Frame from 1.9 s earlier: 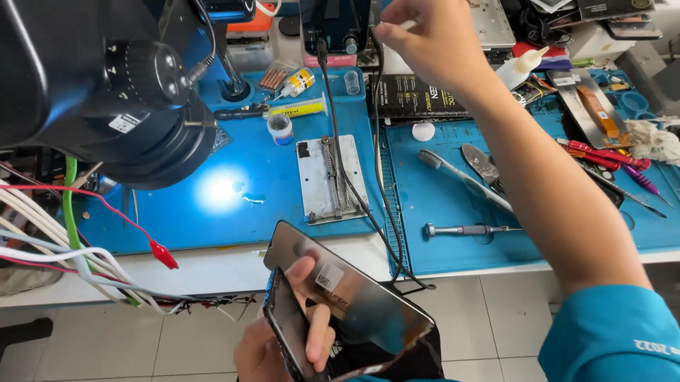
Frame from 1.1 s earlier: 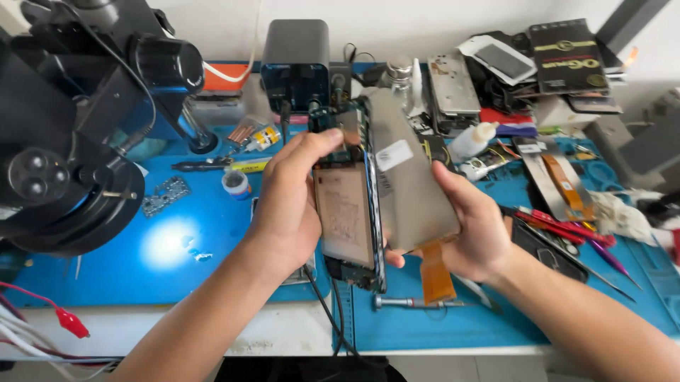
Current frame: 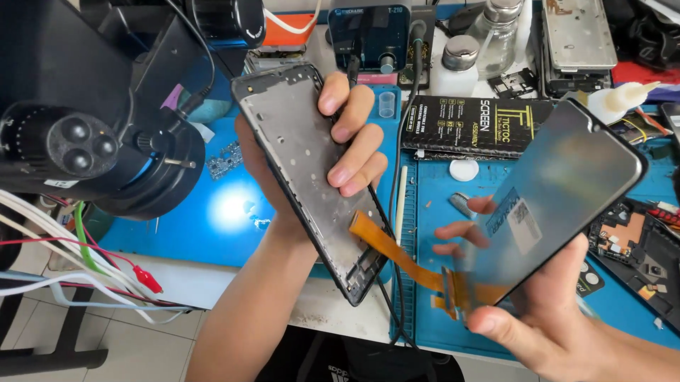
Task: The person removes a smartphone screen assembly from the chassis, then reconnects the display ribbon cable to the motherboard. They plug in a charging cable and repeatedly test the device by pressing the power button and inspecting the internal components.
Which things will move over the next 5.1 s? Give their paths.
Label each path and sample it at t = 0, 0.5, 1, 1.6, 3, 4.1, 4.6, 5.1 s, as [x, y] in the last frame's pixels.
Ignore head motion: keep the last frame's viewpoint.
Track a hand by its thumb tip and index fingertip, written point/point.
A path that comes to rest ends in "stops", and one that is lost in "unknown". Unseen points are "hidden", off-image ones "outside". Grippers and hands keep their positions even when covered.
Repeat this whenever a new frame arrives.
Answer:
phone chassis with motherboard and battery: [311, 180] [276, 166] [292, 173] [342, 179] [356, 154] [397, 198] [403, 196] [437, 202]
screen assembly with orange ribbon cable: [547, 207] [527, 225] [557, 214] [570, 203] [568, 174] [569, 217] [578, 216] [527, 197]
left hand: [247, 110]/[324, 116] [191, 104]/[280, 109] [225, 116]/[306, 120] [322, 119]/[354, 130] [315, 107]/[341, 121] [371, 148]/[402, 148] [376, 147]/[410, 150] [412, 142]/[425, 155]
right hand: [478, 316]/[514, 223] [468, 329]/[523, 223] [481, 318]/[561, 199] [519, 311]/[568, 206] [590, 195]/[557, 168] [494, 323]/[556, 193] [484, 328]/[547, 191] [491, 317]/[512, 197]

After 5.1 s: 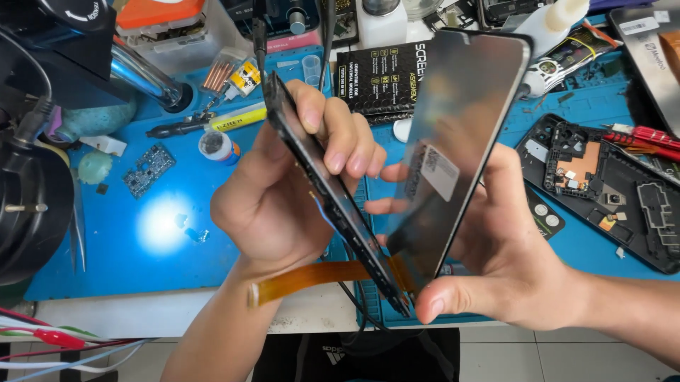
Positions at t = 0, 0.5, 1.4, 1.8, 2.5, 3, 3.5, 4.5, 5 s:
phone chassis with motherboard and battery: [335, 196] [358, 184] [375, 182] [383, 184] [379, 163] [369, 184] [364, 182] [401, 142] [409, 160]
screen assembly with orange ribbon cable: [455, 159] [406, 162] [411, 170] [410, 176] hidden hidden hidden hidden hidden
left hand: [277, 128]/[312, 138] [318, 132]/[349, 116] [341, 129]/[344, 82] [349, 128]/[341, 89] [359, 124]/[333, 93] [341, 107]/[323, 63] [343, 113]/[347, 95] [407, 160]/[402, 111] [417, 170]/[416, 125]
right hand: [431, 307]/[442, 160] [420, 297]/[401, 146] [423, 294]/[378, 156] [420, 288]/[377, 161] [414, 240]/[373, 177] [417, 215]/[374, 187] [410, 213]/[372, 193] [438, 176]/[394, 146] [455, 166]/[490, 202]

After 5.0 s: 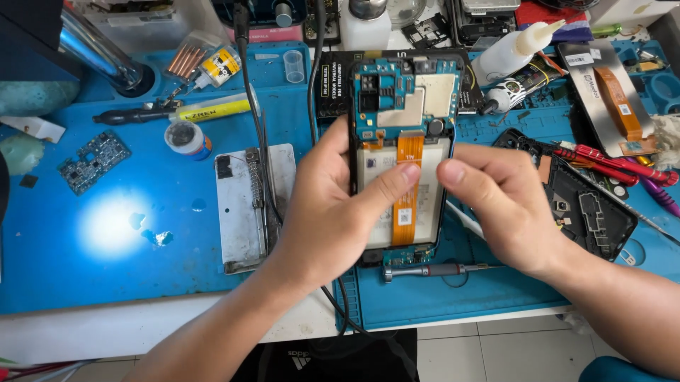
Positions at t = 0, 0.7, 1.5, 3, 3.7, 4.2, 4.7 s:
phone chassis with motherboard and battery: [402, 159] [429, 172] [425, 171] [430, 197] [413, 208] [419, 207] [390, 184]
left hand: [416, 169]/[412, 125] [433, 193]/[422, 172] [432, 196]/[417, 175] [424, 198]/[409, 209] [414, 178]/[427, 169] [421, 187]/[431, 183] [388, 153]/[396, 155]
right hand: [445, 167]/[471, 203] [445, 174]/[443, 145] [444, 171]/[444, 144] [446, 202]/[472, 180] [463, 172]/[474, 176] [462, 161]/[468, 170] [450, 188]/[425, 180]

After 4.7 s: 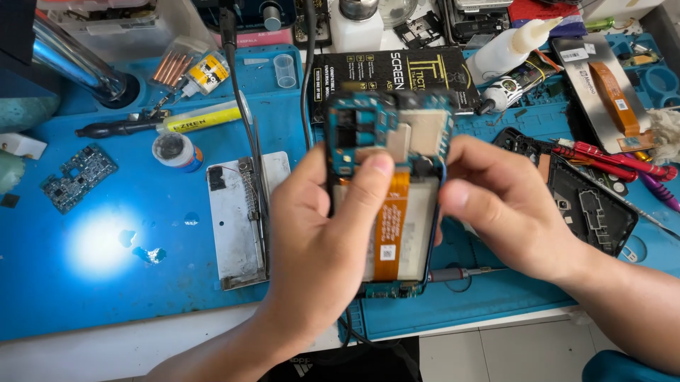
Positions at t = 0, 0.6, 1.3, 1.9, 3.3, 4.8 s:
phone chassis with motherboard and battery: [388, 193] [337, 161] [334, 159] [345, 161] [361, 144] [348, 155]
left hand: [385, 163]/[393, 164] [316, 134]/[329, 128] [310, 134]/[327, 129] [323, 138]/[336, 134] [318, 151]/[351, 136] [311, 138]/[340, 135]
right hand: [450, 196]/[423, 186] [403, 251]/[415, 252] [402, 253]/[397, 245] [402, 256]/[408, 244] [403, 247]/[404, 225] [396, 255]/[401, 236]

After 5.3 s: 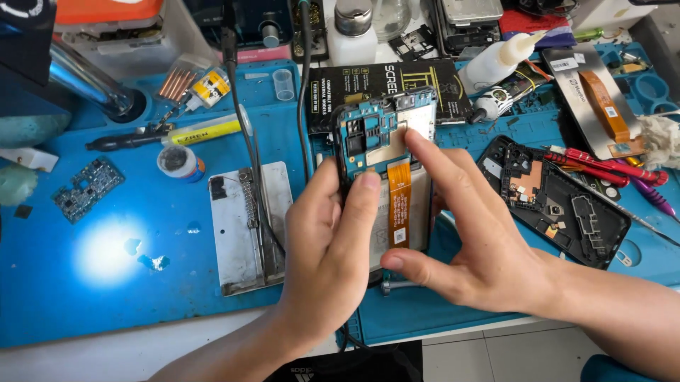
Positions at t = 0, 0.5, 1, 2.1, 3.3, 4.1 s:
phone chassis with motherboard and battery: [388, 186] [423, 169] [455, 181] outside outside outside
screen assembly with orange ribbon cable: hidden hidden [453, 179] outside outside outside
light grey charging cable: hidden hidden hidden hidden [218, 222] [267, 203]
left hand: [370, 177]/[375, 202] [446, 236]/[445, 157] [393, 180]/[337, 117] outside/[338, 328] outside outside
right hand: [393, 260]/[416, 136] [391, 265]/[435, 121] [512, 222]/[410, 186] outside/[323, 328] [219, 337]/[215, 321] [202, 376]/[205, 375]

